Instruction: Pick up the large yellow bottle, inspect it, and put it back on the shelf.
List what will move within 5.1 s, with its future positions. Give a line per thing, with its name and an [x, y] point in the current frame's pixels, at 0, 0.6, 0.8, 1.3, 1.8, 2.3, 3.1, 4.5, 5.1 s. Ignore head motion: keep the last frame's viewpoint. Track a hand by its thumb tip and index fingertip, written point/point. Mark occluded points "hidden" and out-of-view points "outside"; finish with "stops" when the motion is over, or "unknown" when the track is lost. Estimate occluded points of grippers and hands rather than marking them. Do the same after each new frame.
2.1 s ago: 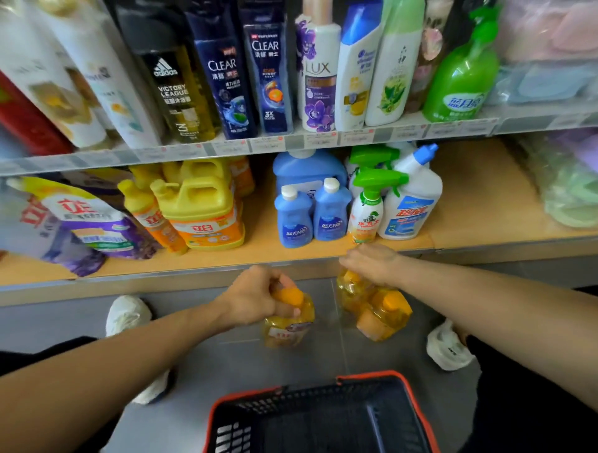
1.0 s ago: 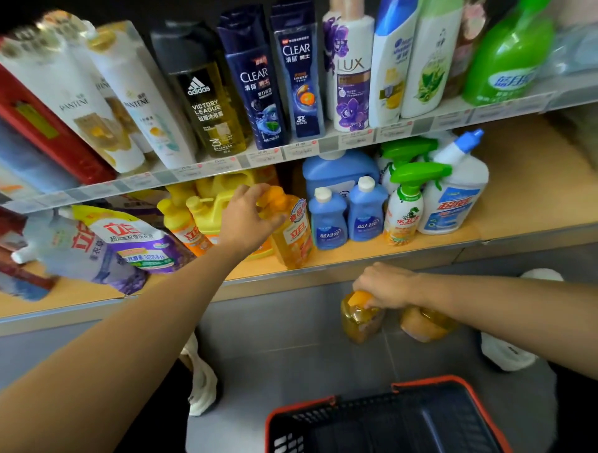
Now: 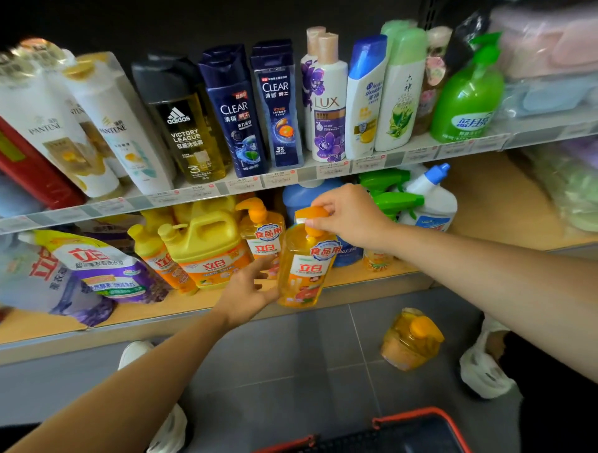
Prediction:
orange dish soap pump bottle: [306, 262] [274, 251] [274, 254] [275, 257] [273, 257] [271, 257] [275, 238] [239, 213] [239, 213]
orange dish soap pump bottle: [411, 340] [411, 340] [411, 340] [411, 340] [411, 340] [411, 340] [414, 341] [270, 255] [272, 256]
left hand: [285, 289]/[277, 258] [276, 273]/[256, 255] [280, 271]/[265, 257] [280, 265]/[248, 232] [278, 258]/[258, 231] [288, 273]/[256, 231] [278, 247]/[255, 209] [278, 273]/[255, 245] [283, 278]/[257, 245]
right hand: [306, 220]/[319, 218] [260, 219]/[269, 216] [260, 222]/[269, 219] [306, 225]/[301, 208] [298, 221]/[300, 212] [313, 234]/[299, 209] [418, 338]/[430, 330] [271, 230]/[268, 211] [273, 242]/[273, 219]

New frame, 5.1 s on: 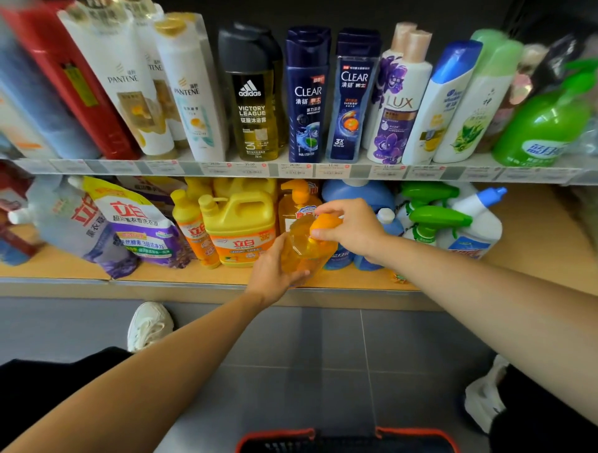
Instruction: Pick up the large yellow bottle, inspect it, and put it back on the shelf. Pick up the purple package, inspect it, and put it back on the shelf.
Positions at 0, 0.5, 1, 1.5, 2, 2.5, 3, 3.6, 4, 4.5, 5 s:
orange dish soap pump bottle: [306, 247] [301, 253] [305, 253] [303, 248] [302, 242] [300, 239] [297, 241] [308, 225] stops
large yellow detergent jug: [240, 230] [240, 230] [240, 230] [240, 230] [240, 230] [243, 227] [243, 237] [236, 266] [309, 352] [376, 320] [370, 339]
left hand: [310, 270]/[290, 233] [306, 270]/[284, 247] [301, 265]/[279, 242] [307, 259]/[288, 227] [296, 259]/[284, 238] [265, 248]/[257, 229] [219, 235]/[222, 211] [212, 245]/[219, 227] [273, 294]/[284, 273] [352, 256]/[360, 225] [350, 278]/[350, 253]
right hand: [311, 233]/[315, 210] [298, 222]/[316, 201] [308, 223]/[299, 197] [311, 222]/[311, 193] [314, 242]/[313, 219] [309, 245]/[310, 215] [300, 241]/[306, 209] [248, 249]/[248, 241] [301, 298]/[319, 295] [398, 272]/[393, 262] [377, 296]/[386, 296]

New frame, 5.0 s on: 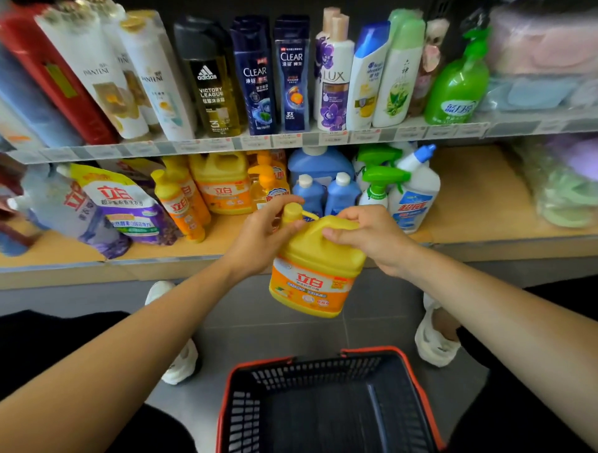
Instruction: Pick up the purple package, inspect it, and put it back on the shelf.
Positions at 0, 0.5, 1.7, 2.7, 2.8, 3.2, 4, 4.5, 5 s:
large yellow detergent jug: [316, 263] [315, 273] [320, 266] [311, 221] [313, 216] [294, 205] [303, 268] [314, 264] [314, 253]
left hand: [300, 221]/[301, 203] [301, 235]/[306, 231] [286, 227]/[300, 218] [273, 250]/[273, 231] [273, 246]/[266, 229] [269, 213]/[232, 171] [305, 271]/[300, 222] [298, 261]/[307, 230] [274, 249]/[272, 216]
right hand: [320, 232]/[328, 232] [314, 241]/[323, 239] [333, 229]/[330, 225] [353, 175]/[353, 178] [361, 169]/[356, 172] [361, 190]/[363, 181] [305, 294]/[296, 236] [305, 284]/[305, 233] [320, 266]/[322, 220]

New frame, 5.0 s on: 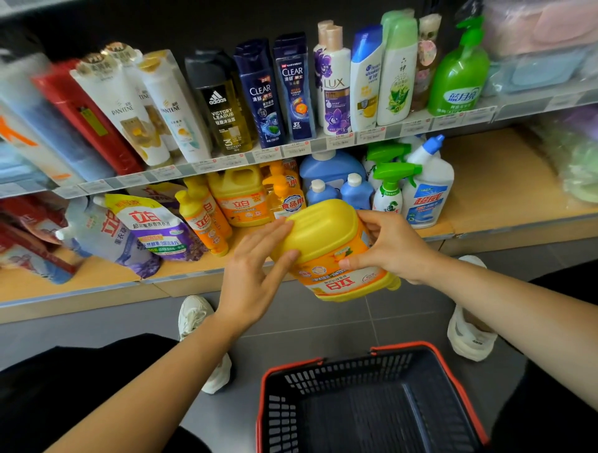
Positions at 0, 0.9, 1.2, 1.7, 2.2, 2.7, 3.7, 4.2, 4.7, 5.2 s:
large yellow detergent jug: [332, 252] [326, 250] [328, 238] [318, 229] [291, 259] [257, 325] [290, 308] stops
large yellow detergent jug: [241, 196] [241, 196] [241, 196] [241, 196] [241, 196] [241, 196] [238, 193] [237, 203] [243, 216] [235, 229]
left hand: [294, 251]/[289, 221] [271, 223]/[272, 204] [310, 266]/[308, 253] [284, 265]/[280, 267] [268, 255]/[249, 249] [268, 307]/[259, 293] [251, 218]/[247, 202] [251, 214]/[248, 200] [251, 219]/[240, 210] [237, 206]/[228, 200]
right hand: [339, 263]/[337, 220] [337, 254]/[336, 220] [348, 225]/[345, 206] [345, 226]/[340, 216] [334, 249]/[336, 243] [292, 221]/[292, 188] [291, 211]/[293, 196] [290, 210]/[293, 195] [290, 211]/[293, 195] [290, 222]/[291, 189]

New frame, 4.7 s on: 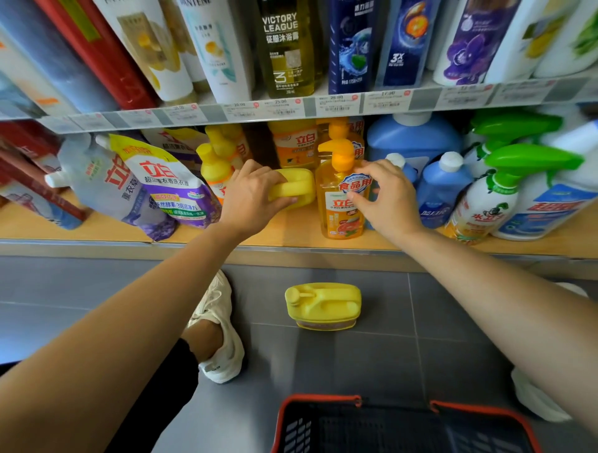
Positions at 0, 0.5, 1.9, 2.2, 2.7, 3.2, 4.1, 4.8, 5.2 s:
large yellow detergent jug: [282, 190] [272, 211] [381, 294] [415, 313] [434, 307] [441, 319] [448, 303] [453, 244] [437, 195]
left hand: [293, 195]/[280, 181] [280, 179]/[267, 167] [361, 261]/[356, 222] [375, 257]/[371, 243] [370, 240]/[389, 219] [373, 217]/[384, 190] [386, 227]/[378, 190] [367, 301]/[380, 239] [360, 261]/[337, 187]
right hand: [349, 193]/[356, 172] [350, 212]/[358, 162] [374, 269]/[395, 244] [378, 271]/[406, 245] [397, 262]/[425, 239] [441, 253]/[454, 227] [402, 247]/[453, 230] [488, 190]/[515, 168] [529, 147]/[537, 123]

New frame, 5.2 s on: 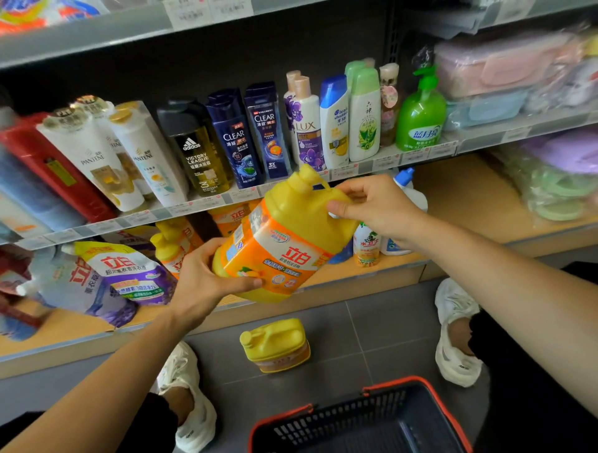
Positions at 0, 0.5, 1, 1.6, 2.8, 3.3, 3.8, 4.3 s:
large yellow detergent jug: [285, 238] [274, 279] [283, 285] [285, 274] [290, 266] [294, 261] [287, 255] [269, 253]
left hand: [260, 283]/[245, 244] [280, 289]/[267, 235] [263, 255]/[273, 237] [263, 268]/[260, 237] [255, 269]/[254, 236] [250, 269]/[242, 244] [279, 303]/[286, 297] [232, 280]/[220, 259]
right hand: [326, 206]/[326, 195] [292, 299]/[280, 236] [294, 296]/[283, 255] [290, 283]/[291, 245] [299, 280]/[301, 235] [303, 259]/[304, 234] [298, 244]/[309, 204] [314, 260]/[315, 239]

